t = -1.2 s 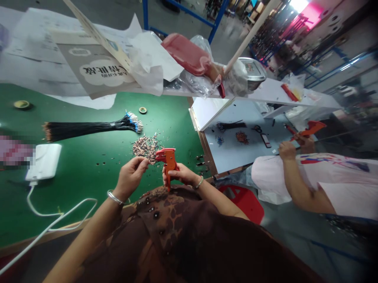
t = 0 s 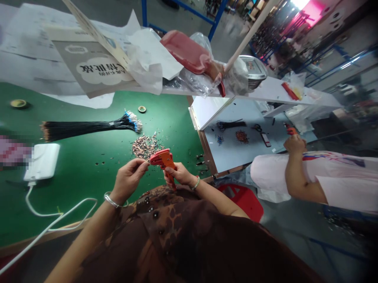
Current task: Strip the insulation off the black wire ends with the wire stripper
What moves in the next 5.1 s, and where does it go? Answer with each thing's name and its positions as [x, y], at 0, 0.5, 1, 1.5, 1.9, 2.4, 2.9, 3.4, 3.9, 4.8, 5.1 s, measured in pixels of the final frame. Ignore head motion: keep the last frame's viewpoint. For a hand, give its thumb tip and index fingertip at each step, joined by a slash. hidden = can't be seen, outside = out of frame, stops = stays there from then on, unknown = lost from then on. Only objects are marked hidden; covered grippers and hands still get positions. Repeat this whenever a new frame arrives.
orange and red wire stripper: [165, 160] [169, 158] [165, 176] [165, 176] [165, 176] [165, 176] [168, 175] [164, 166] [156, 165] [159, 163] [158, 162]
short wire piece: [149, 162] [141, 162] [145, 168] [143, 173] [142, 176] [140, 181] [145, 175] [145, 173] [145, 170] [150, 164] [150, 163]
left hand: [148, 165]/[148, 167] [141, 163]/[140, 165] [146, 169]/[144, 171] [153, 176]/[152, 181] [137, 174]/[136, 182] [139, 180]/[139, 182] [143, 181]/[145, 183] [142, 174]/[144, 178] [142, 172]/[145, 177] [149, 168]/[152, 171] [150, 166]/[153, 171]
right hand: [166, 169]/[166, 173] [169, 166]/[165, 168] [160, 165]/[159, 169] [158, 170]/[160, 177] [169, 159]/[173, 167] [171, 174]/[170, 160] [178, 179]/[176, 174] [169, 181]/[163, 175] [156, 187]/[149, 175] [154, 175]/[155, 173] [154, 174]/[157, 174]

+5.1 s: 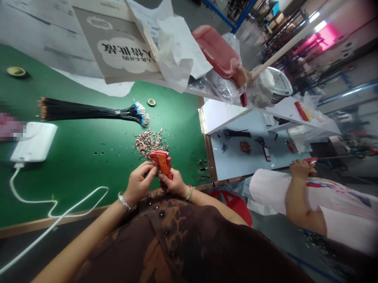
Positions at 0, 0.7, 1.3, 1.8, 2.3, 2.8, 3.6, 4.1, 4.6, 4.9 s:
orange and red wire stripper: [163, 163] [171, 163] [165, 168] [165, 168] [167, 168] [167, 168] [170, 162] [165, 169] stops
short wire piece: [157, 165] [147, 167] [148, 167] [149, 167] [150, 167] [149, 168] [146, 167] [149, 168] stops
left hand: [158, 169]/[159, 173] [145, 168]/[146, 167] [145, 170]/[147, 169] [149, 171]/[149, 171] [149, 172]/[150, 172] [150, 172]/[149, 173] [145, 169]/[145, 171] [150, 170]/[146, 176] [150, 173]/[147, 178] [150, 174]/[147, 178]
right hand: [159, 176]/[161, 176] [170, 181]/[160, 169] [167, 182]/[154, 178] [169, 176]/[159, 183] [167, 176]/[163, 184] [166, 177]/[164, 183] [170, 172]/[164, 175] [166, 180]/[159, 184] [165, 180]/[163, 186] [166, 179]/[164, 185]

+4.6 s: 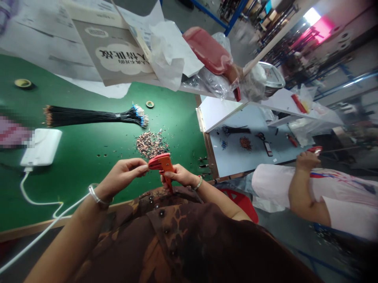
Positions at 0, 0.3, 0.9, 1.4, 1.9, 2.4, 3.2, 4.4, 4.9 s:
orange and red wire stripper: [165, 164] [165, 163] [166, 162] [166, 162] [166, 164] [170, 154] [180, 150] [168, 165] [166, 167]
left hand: [150, 168]/[147, 174] [150, 169]/[148, 174] [147, 163]/[146, 161] [142, 163]/[144, 161] [153, 165]/[150, 165] [152, 168]/[150, 170] [153, 180]/[151, 184] [159, 172]/[160, 175] [159, 173]/[157, 179]
right hand: [165, 174]/[163, 181] [166, 174]/[165, 180] [164, 172]/[165, 177] [163, 172]/[164, 175] [164, 173]/[166, 179] [159, 171]/[161, 166] [170, 158]/[172, 157] [164, 187]/[159, 182] [164, 184]/[161, 182]

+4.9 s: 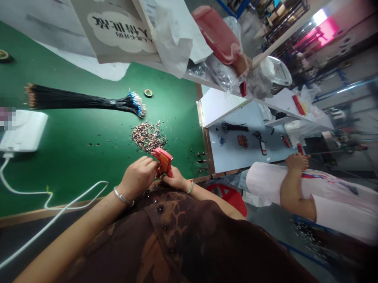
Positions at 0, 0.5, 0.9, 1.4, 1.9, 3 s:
orange and red wire stripper: [164, 160] [163, 160] [169, 153] [181, 160] stops
left hand: [157, 167]/[155, 172] [158, 165]/[157, 169] [148, 160]/[148, 163] [141, 148]/[139, 144] [153, 146]/[151, 136] [157, 149]/[154, 137]
right hand: [161, 178]/[159, 175] [159, 172]/[163, 174] [163, 165]/[162, 166] [175, 167]/[177, 166] stops

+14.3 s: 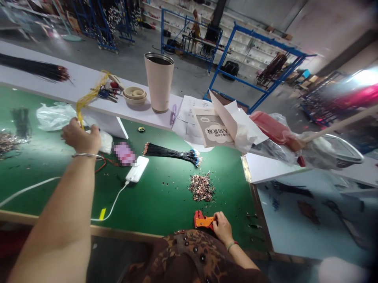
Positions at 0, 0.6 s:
left hand: [98, 127]/[84, 119] [171, 175]/[171, 168]

